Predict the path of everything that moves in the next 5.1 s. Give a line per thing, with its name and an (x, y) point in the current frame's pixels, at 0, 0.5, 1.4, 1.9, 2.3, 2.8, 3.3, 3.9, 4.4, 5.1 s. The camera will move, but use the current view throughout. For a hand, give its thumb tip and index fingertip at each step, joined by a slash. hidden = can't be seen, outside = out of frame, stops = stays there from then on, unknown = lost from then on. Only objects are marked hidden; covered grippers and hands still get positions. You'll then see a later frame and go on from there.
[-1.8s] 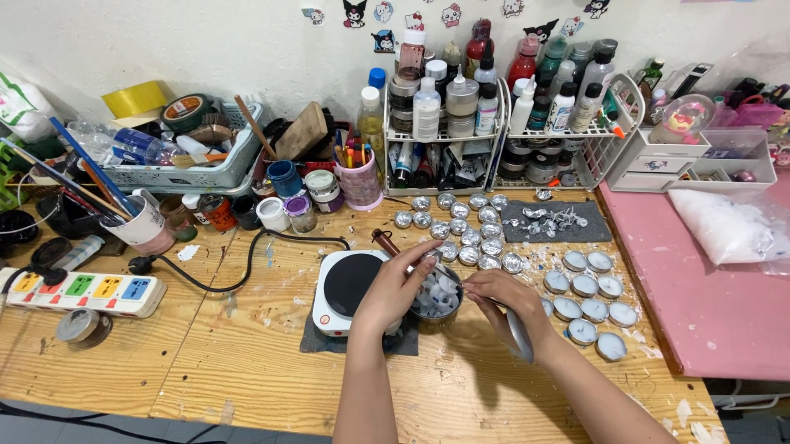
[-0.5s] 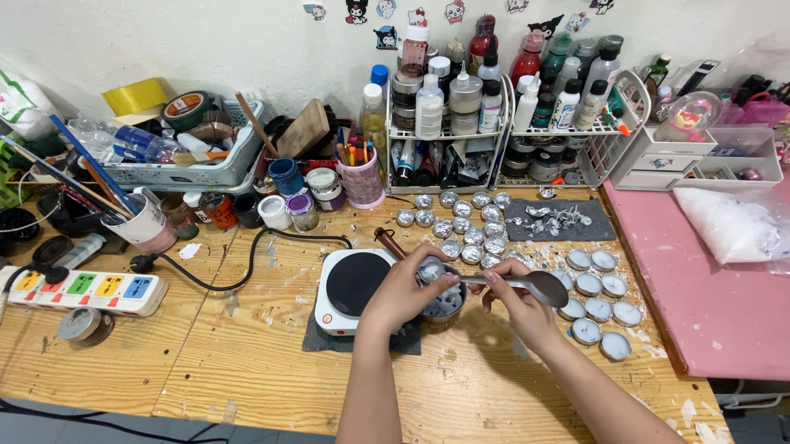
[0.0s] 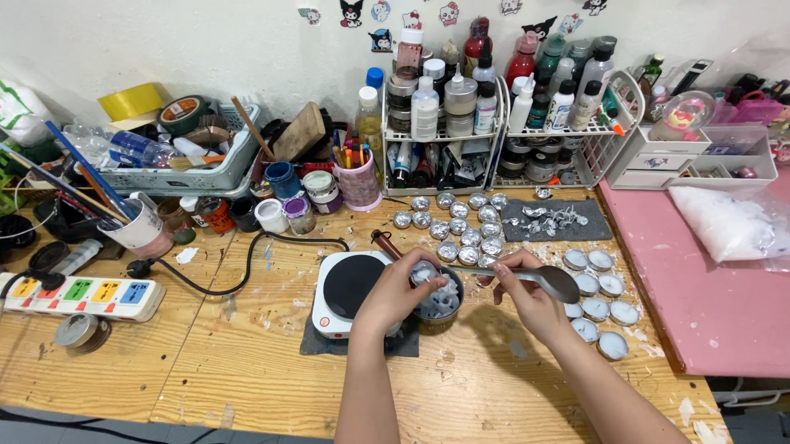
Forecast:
metal spoon: (518, 275) (538, 272) (524, 300) (546, 271) (535, 271) (525, 281) (531, 277) (535, 272) (535, 293) (527, 315)
small aluminium tealight cup: (423, 274) (431, 252) (461, 249) (468, 254) (463, 255) (450, 262) (450, 265) (449, 267) stops
left hand: (447, 279)/(437, 264) (420, 238)/(443, 239) (449, 248)/(460, 233) (457, 252)/(467, 238) (452, 249)/(465, 231) (439, 249)/(458, 256) (438, 248)/(463, 261) (440, 249)/(464, 267) (445, 256)/(469, 278) (434, 253)/(460, 268)
right hand: (500, 271)/(496, 273) (514, 263)/(507, 267) (495, 276)/(494, 272) (513, 263)/(513, 268) (512, 262)/(507, 268) (504, 275)/(499, 277) (507, 272)/(500, 275) (514, 265)/(508, 275) (508, 290)/(501, 288) (499, 298)/(494, 300)

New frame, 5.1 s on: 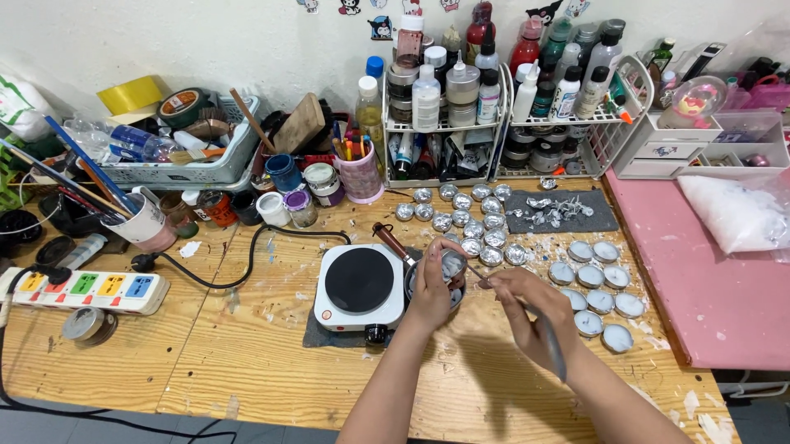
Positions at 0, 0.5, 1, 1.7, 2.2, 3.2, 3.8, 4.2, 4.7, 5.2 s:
metal spoon: (528, 307) (532, 272) (522, 287) (499, 336) (529, 280) (538, 290) (526, 307) (517, 310) (520, 289) (530, 279)
left hand: (433, 245)/(460, 260) (436, 248)/(464, 264) (429, 241)/(460, 264) (432, 242)/(463, 263) (432, 242)/(462, 267) (446, 249)/(471, 260) (442, 249)/(459, 251) (454, 250)/(463, 239) (443, 249)/(466, 235) (438, 244)/(472, 240)
right hand: (499, 290)/(495, 292) (513, 263)/(508, 276) (504, 282)/(492, 281) (471, 312)/(470, 296) (511, 270)/(504, 283) (509, 279)/(499, 273) (497, 290)/(483, 271) (494, 290)/(489, 275) (498, 277)/(491, 271) (515, 262)/(500, 267)

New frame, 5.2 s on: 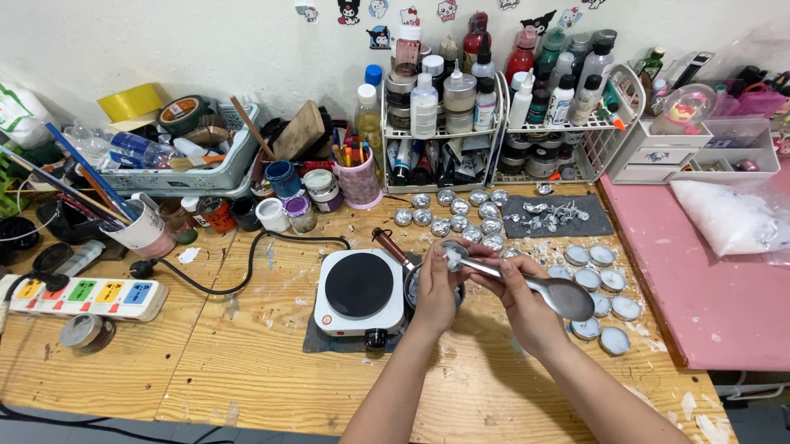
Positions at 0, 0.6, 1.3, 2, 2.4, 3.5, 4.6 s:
metal spoon: (526, 281) (513, 272) (533, 280) (474, 294) (476, 291) (477, 289) (469, 281)
left hand: (435, 247)/(468, 244) (432, 241)/(457, 243) (431, 241)/(458, 246) (447, 253)/(464, 259) (444, 253)/(448, 249) (450, 256)/(468, 272) (455, 252)/(458, 265)
right hand: (510, 264)/(496, 270) (502, 258)/(484, 260) (525, 262)/(507, 273) (471, 274)/(452, 246) (459, 273)/(454, 252) (472, 270)/(470, 256) (474, 276)/(479, 257)

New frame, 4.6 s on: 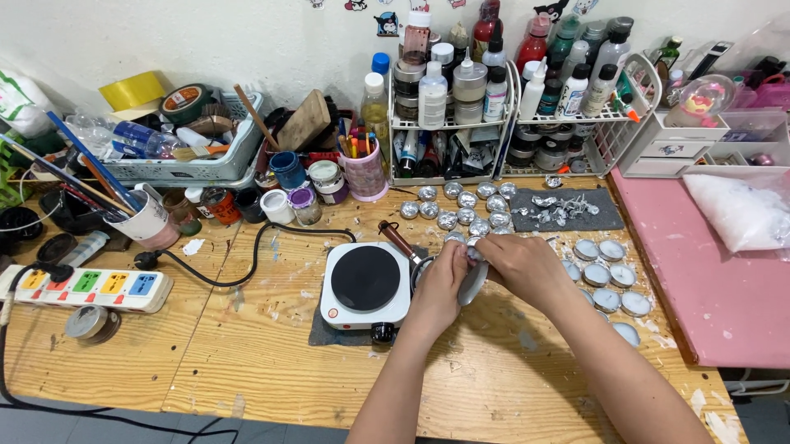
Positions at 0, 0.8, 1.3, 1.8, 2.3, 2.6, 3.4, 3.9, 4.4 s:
metal spoon: (475, 276) (522, 242) (461, 285) (505, 247) (503, 253) (546, 251) (507, 303) (497, 299) (505, 285)
small aluminium tealight cup: (470, 252) (439, 251) (418, 231) (457, 245) (455, 244) (435, 245) (444, 245) (436, 252) (443, 256)
left hand: (462, 247)/(464, 260) (427, 241)/(453, 244) (407, 228)/(424, 218) (449, 247)/(456, 237) (457, 257)/(454, 219) (423, 254)/(444, 230) (436, 248)/(446, 225) (422, 243)/(445, 241) (423, 243)/(451, 249)
right hand: (480, 271)/(486, 252) (504, 252)/(496, 249) (469, 296)/(452, 279) (470, 248)/(469, 250) (478, 243)/(480, 258) (563, 212)/(522, 233) (493, 284)/(490, 274) (481, 285)/(477, 278) (495, 275)/(486, 268)

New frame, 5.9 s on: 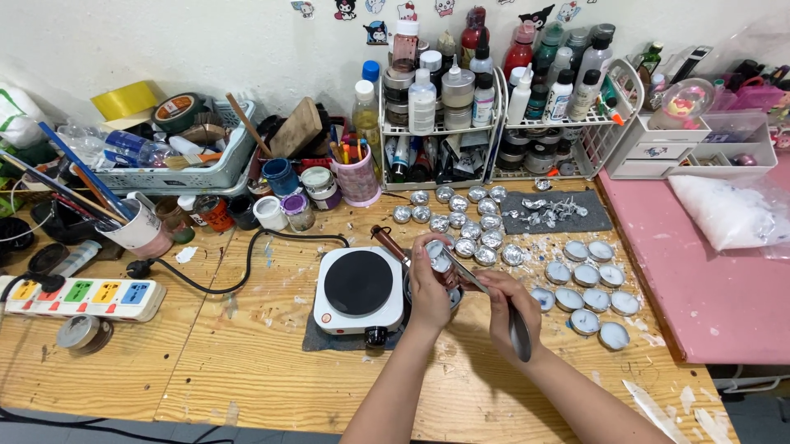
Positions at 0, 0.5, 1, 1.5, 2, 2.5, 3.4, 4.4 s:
metal spoon: (496, 298) (517, 280) (523, 279) (509, 316) (467, 263) (453, 272) (540, 247) (484, 295)
small aluminium tealight cup: (438, 255) (440, 269) (429, 254) (424, 251) (419, 250) (409, 250) (447, 247) (433, 248)
left hand: (416, 248)/(442, 242) (427, 247)/(455, 263) (421, 242)/(435, 248) (412, 242)/(435, 239) (413, 239)/(428, 239) (396, 240)/(421, 237) (452, 267)/(443, 228) (448, 258)/(431, 229)
right hand: (492, 288)/(486, 281) (501, 278)/(493, 276) (499, 273)/(491, 270) (491, 352)/(503, 333) (449, 285)/(473, 281) (438, 295)/(464, 290) (528, 242)/(520, 230) (468, 282)/(467, 273)

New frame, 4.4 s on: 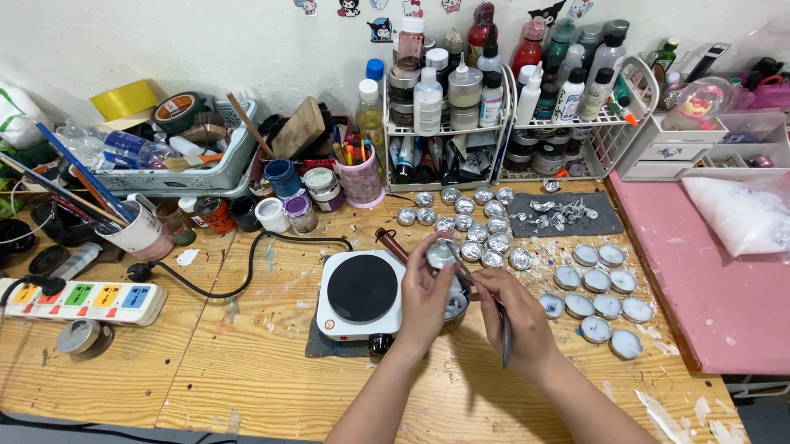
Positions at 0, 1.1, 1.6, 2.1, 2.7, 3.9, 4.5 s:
metal spoon: (495, 305) (497, 304) (501, 285) (484, 306) (500, 294) (500, 307) (519, 274)
small aluminium tealight cup: (442, 255) (438, 263) (441, 250) (426, 261) (429, 269) stops
left hand: (457, 266)/(439, 235) (430, 251)/(436, 244) (431, 251)/(444, 231) (408, 249)/(433, 246) (417, 250)/(440, 264) (434, 258)/(444, 242) (440, 283)/(437, 255)
right hand: (478, 291)/(477, 281) (477, 289)/(471, 280) (487, 278)/(483, 274) (466, 293)/(465, 282) (479, 289)/(472, 281) (485, 309)/(466, 296) (501, 280)/(492, 269)

